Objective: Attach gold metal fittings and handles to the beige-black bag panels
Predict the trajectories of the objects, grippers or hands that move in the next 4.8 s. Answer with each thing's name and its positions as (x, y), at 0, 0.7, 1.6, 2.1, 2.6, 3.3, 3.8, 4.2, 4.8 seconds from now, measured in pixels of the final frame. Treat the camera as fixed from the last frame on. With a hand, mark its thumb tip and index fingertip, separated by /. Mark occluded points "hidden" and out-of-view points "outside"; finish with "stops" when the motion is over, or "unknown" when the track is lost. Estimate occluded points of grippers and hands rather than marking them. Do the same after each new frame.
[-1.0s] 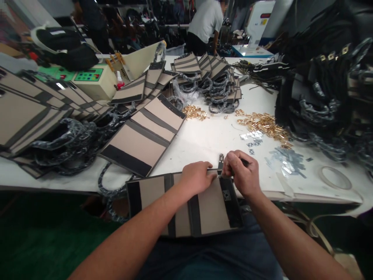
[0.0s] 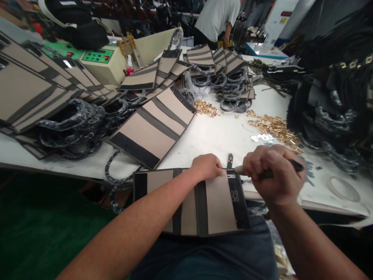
tape-wrapped hand tool: (265, 169) (258, 159) (255, 165) (256, 164) (262, 188) (261, 192) (250, 199) (263, 198) (276, 200)
left hand: (224, 174)/(221, 175) (226, 173)/(221, 173) (235, 254)/(241, 209) (231, 235)/(242, 204) (229, 232)/(241, 202) (228, 231)/(241, 203) (227, 233)/(238, 204) stops
right hand: (256, 155)/(261, 172) (259, 152)/(264, 168) (242, 157)/(247, 170) (241, 156)/(246, 168) (278, 171)/(278, 183) (245, 182)/(253, 197) (232, 190)/(240, 205) (258, 183)/(264, 200) (269, 187)/(274, 204)

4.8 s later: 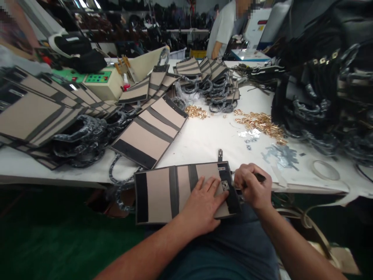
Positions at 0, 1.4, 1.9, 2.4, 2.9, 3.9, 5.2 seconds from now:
beige-black bag panel: (184, 193) outside (244, 209) (253, 196) (250, 189) (249, 198) (252, 188)
tape-wrapped hand tool: (251, 179) hidden hidden (240, 169) (228, 173) (223, 177) (249, 184)
left hand: (221, 219)/(228, 191) outside/(266, 247) (211, 196)/(214, 197) (216, 182)/(218, 184) (216, 179)/(217, 182) (213, 184)/(217, 187) (204, 178)/(210, 163)

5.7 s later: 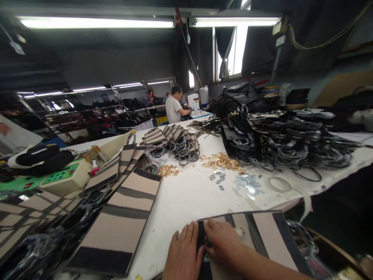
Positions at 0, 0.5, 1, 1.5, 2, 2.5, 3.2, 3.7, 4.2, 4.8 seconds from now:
beige-black bag panel: (248, 245) (248, 259) (243, 259) (241, 264) (239, 269) (242, 267) (251, 264) (250, 259) (246, 255) (243, 256)
tape-wrapped hand tool: (236, 232) (225, 215) (245, 194) (233, 200) (205, 224) (204, 222) (209, 222) (219, 208) (216, 216) (196, 226)
small silver backing plate: hidden hidden hidden (226, 205) (199, 231) (199, 231) (202, 225) (204, 228) (205, 228) hidden
left hand: (198, 248)/(198, 225) (201, 249)/(199, 225) (198, 241)/(200, 227) (199, 241)/(200, 230) (199, 241)/(200, 230) (200, 241)/(200, 229) (200, 229)/(197, 226) (202, 228)/(199, 228) (202, 228)/(200, 231) (200, 230)/(195, 233)
right hand: (211, 245)/(205, 232) (223, 215)/(222, 216) (241, 198)/(242, 199) (227, 206)/(230, 209) (202, 232)/(205, 236) (202, 230)/(205, 234) (207, 228)/(208, 226) (204, 207)/(212, 215) (220, 193)/(225, 204) (185, 225)/(195, 235)

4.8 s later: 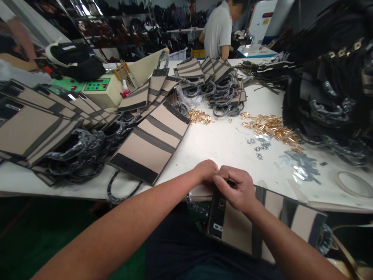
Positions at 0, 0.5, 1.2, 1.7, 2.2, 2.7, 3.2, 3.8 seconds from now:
beige-black bag panel: (267, 224) (264, 223) (264, 220) (267, 224) (262, 231) (176, 189) (190, 211) (179, 212)
tape-wrapped hand tool: (231, 183) (232, 174) (238, 178) (248, 181) (293, 210) (297, 224) (310, 269) outside
left hand: (221, 181)/(215, 182) (223, 182)/(219, 181) (222, 179)/(220, 182) (224, 177)/(221, 180) (240, 211)/(239, 210) unknown
right hand: (217, 176)/(226, 190) (215, 170)/(224, 186) (233, 167)/(239, 185) (242, 165)/(247, 182) (267, 216)/(262, 201) outside (268, 257)/(285, 183) unknown

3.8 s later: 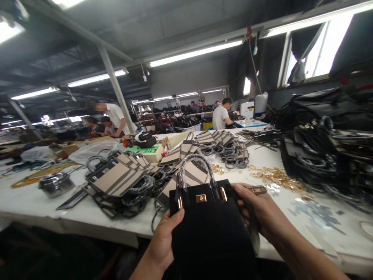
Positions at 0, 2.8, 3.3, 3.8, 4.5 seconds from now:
beige-black bag panel: (211, 229) (120, 175) stops
beige-black bag panel: (174, 187) (206, 197) (214, 230) (224, 271) (220, 254)
tape-wrapped hand tool: (254, 214) hidden hidden hidden outside
left hand: (185, 211)/(188, 206) (206, 189)/(206, 179) unknown

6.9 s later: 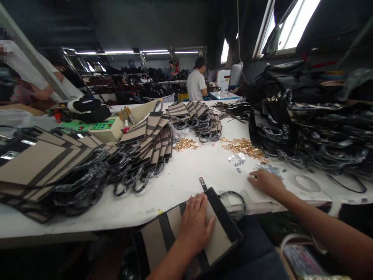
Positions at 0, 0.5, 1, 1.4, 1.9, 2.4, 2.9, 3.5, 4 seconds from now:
beige-black bag panel: (184, 237) (183, 241) (182, 245) (183, 244) (180, 232) (181, 230) (185, 240) (182, 245) (182, 244)
tape-wrapped hand tool: hidden hidden hidden (236, 209) (278, 204) (274, 181) (260, 208) (236, 217) (236, 219)
small silver backing plate: hidden hidden hidden hidden hidden (268, 181) (235, 192) (209, 197) (208, 197)

